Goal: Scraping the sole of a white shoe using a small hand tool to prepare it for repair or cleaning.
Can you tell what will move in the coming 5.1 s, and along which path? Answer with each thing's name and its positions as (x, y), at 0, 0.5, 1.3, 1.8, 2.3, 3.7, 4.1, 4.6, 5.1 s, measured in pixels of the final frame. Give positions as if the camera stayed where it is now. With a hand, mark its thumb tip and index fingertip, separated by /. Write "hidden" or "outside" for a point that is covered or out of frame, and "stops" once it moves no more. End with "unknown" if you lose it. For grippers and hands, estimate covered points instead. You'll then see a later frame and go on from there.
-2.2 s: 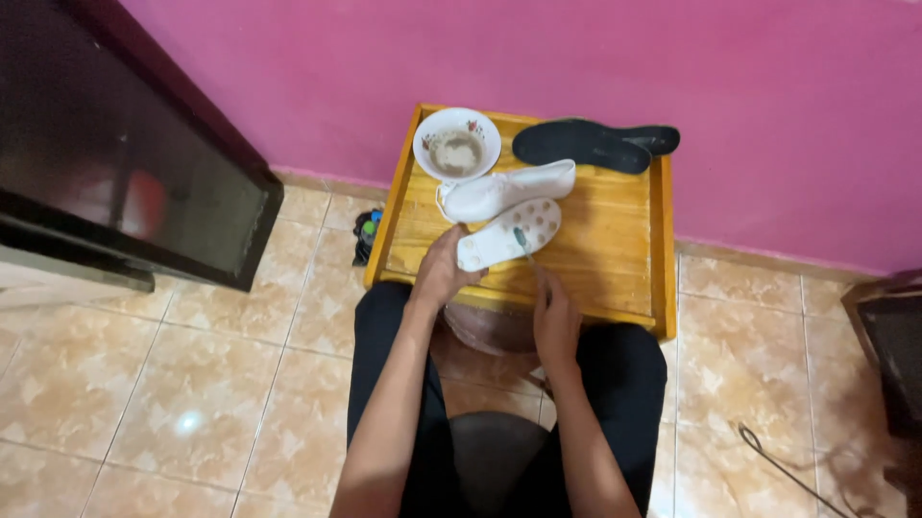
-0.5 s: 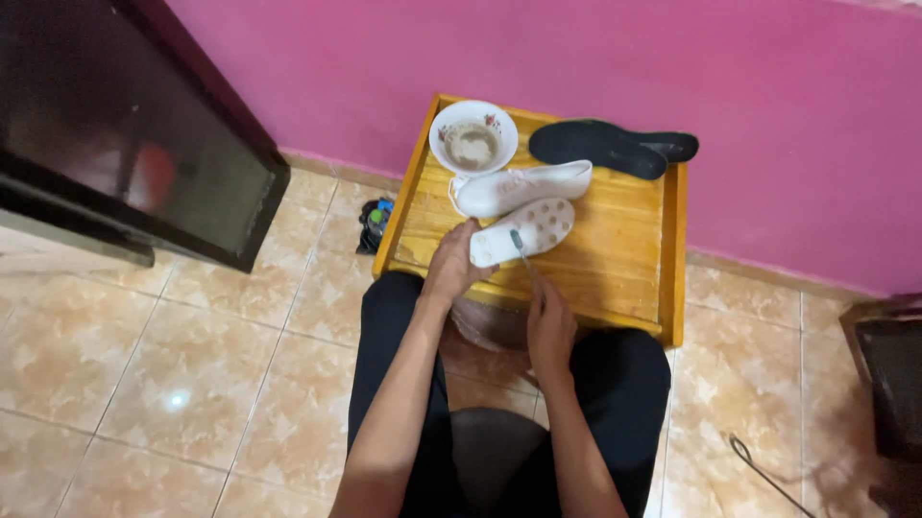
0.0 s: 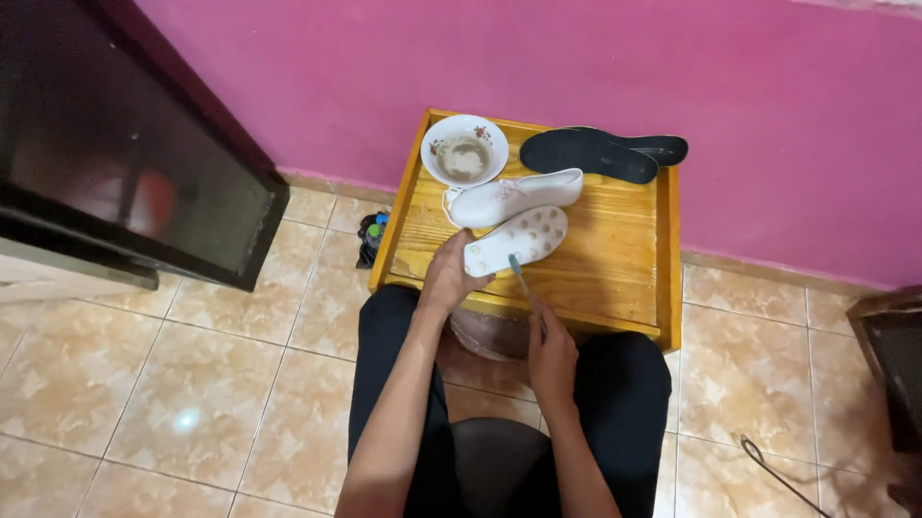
right hand: (534, 318)/(533, 301) (534, 308)/(535, 286) (533, 314)/(537, 302) (536, 304)/(534, 295) (537, 304)/(536, 297) (549, 310)/(549, 303) (548, 313)/(546, 301) (547, 305)/(547, 285) (544, 305)/(541, 297)

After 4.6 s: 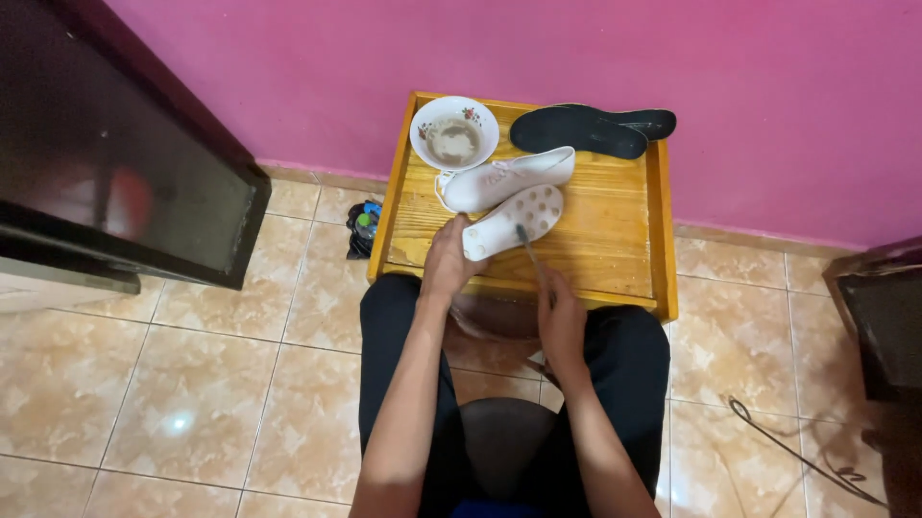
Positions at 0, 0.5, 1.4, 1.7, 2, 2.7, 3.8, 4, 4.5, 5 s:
white shoe with studded sole: (513, 223) (513, 225) (513, 220) (512, 219) (511, 221) (510, 219) (508, 227) (512, 216) (536, 221) (531, 221)
green toothbrush: (534, 259) (531, 261) (484, 138) (481, 136) (478, 137) (476, 141) (494, 146) (539, 206) (543, 236) (542, 241)
left hand: (489, 261)/(472, 230) (493, 264)/(472, 228) (493, 262)/(476, 220) (495, 256)/(476, 218) (495, 257)/(477, 221) (495, 255)/(475, 218) (493, 265)/(469, 219) (487, 259)/(469, 216) (516, 258)/(498, 219) (511, 260)/(494, 221)
right hand: (542, 283)/(541, 264) (538, 284)/(534, 275) (496, 133)/(500, 130) (494, 128)/(498, 123) (486, 137)/(492, 131) (483, 144)/(489, 140) (508, 167)/(513, 165) (552, 236)/(552, 235) (548, 263)/(545, 251) (546, 268)/(541, 257)

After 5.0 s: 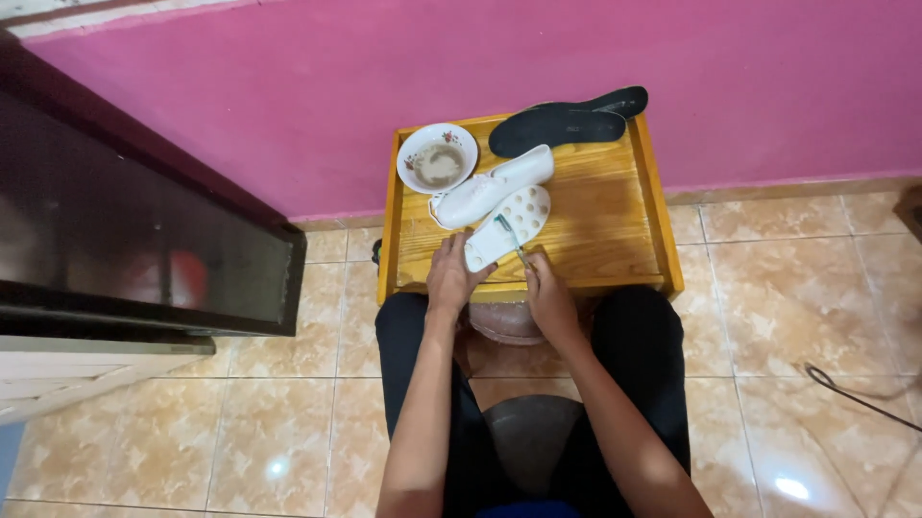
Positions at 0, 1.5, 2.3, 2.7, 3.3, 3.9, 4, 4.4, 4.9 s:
green toothbrush: (517, 246) (511, 257) (505, 260) (501, 257) (508, 243) (508, 247) (510, 259) (535, 254) (565, 196)
right hand: (526, 271)/(520, 262) (519, 287)/(526, 271) (518, 286)/(510, 272) (514, 285)/(511, 278) (511, 272)/(512, 262) (513, 274)/(518, 270) (511, 286)/(513, 277) (546, 280)/(549, 269) (574, 224)/(569, 218)

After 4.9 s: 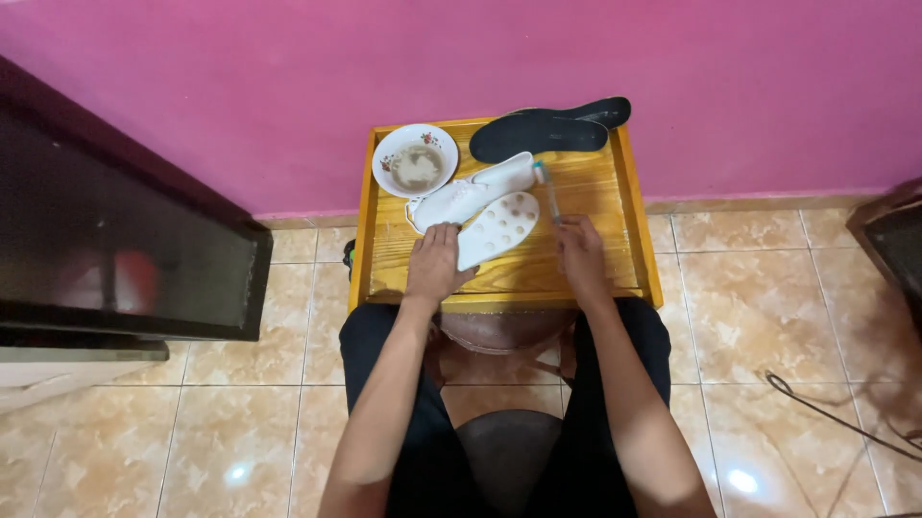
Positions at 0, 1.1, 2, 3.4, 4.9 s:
green toothbrush: (553, 201) hidden (569, 246) (442, 174) (444, 177)
right hand: (561, 230)/(556, 224) (757, 401)/(744, 370) (575, 301)/(561, 275) (452, 177)/(456, 182) (458, 191)/(456, 183)

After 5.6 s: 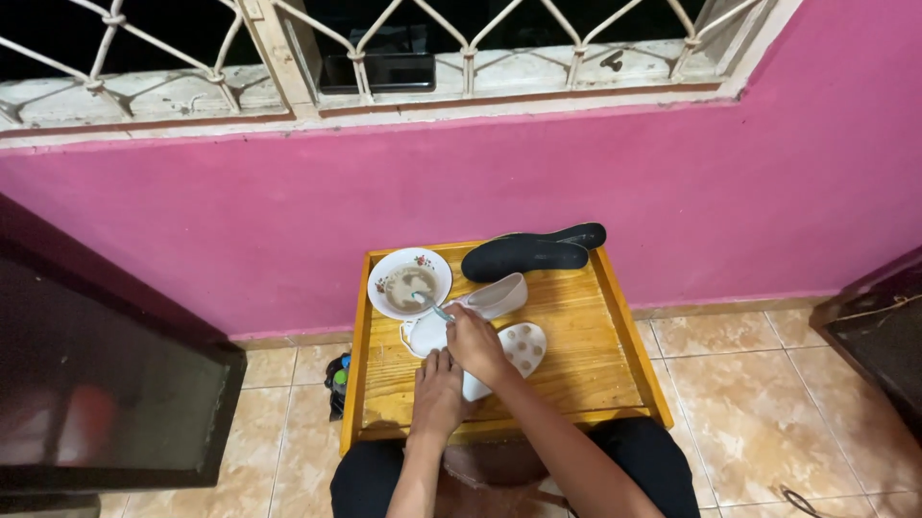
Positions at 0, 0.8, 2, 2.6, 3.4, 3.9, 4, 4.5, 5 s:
white shoe with studded sole: (509, 357) (511, 359) (492, 370) stops
green toothbrush: (439, 309) (435, 311) (434, 299) (498, 385) (507, 380) (501, 371) (506, 381) stops
right hand: (454, 328)/(448, 314) (449, 329)/(441, 310) (467, 334)/(455, 311) (525, 428)/(508, 396) (522, 415)/(515, 387) (517, 403)/(513, 383) (521, 414)/(516, 392) stops

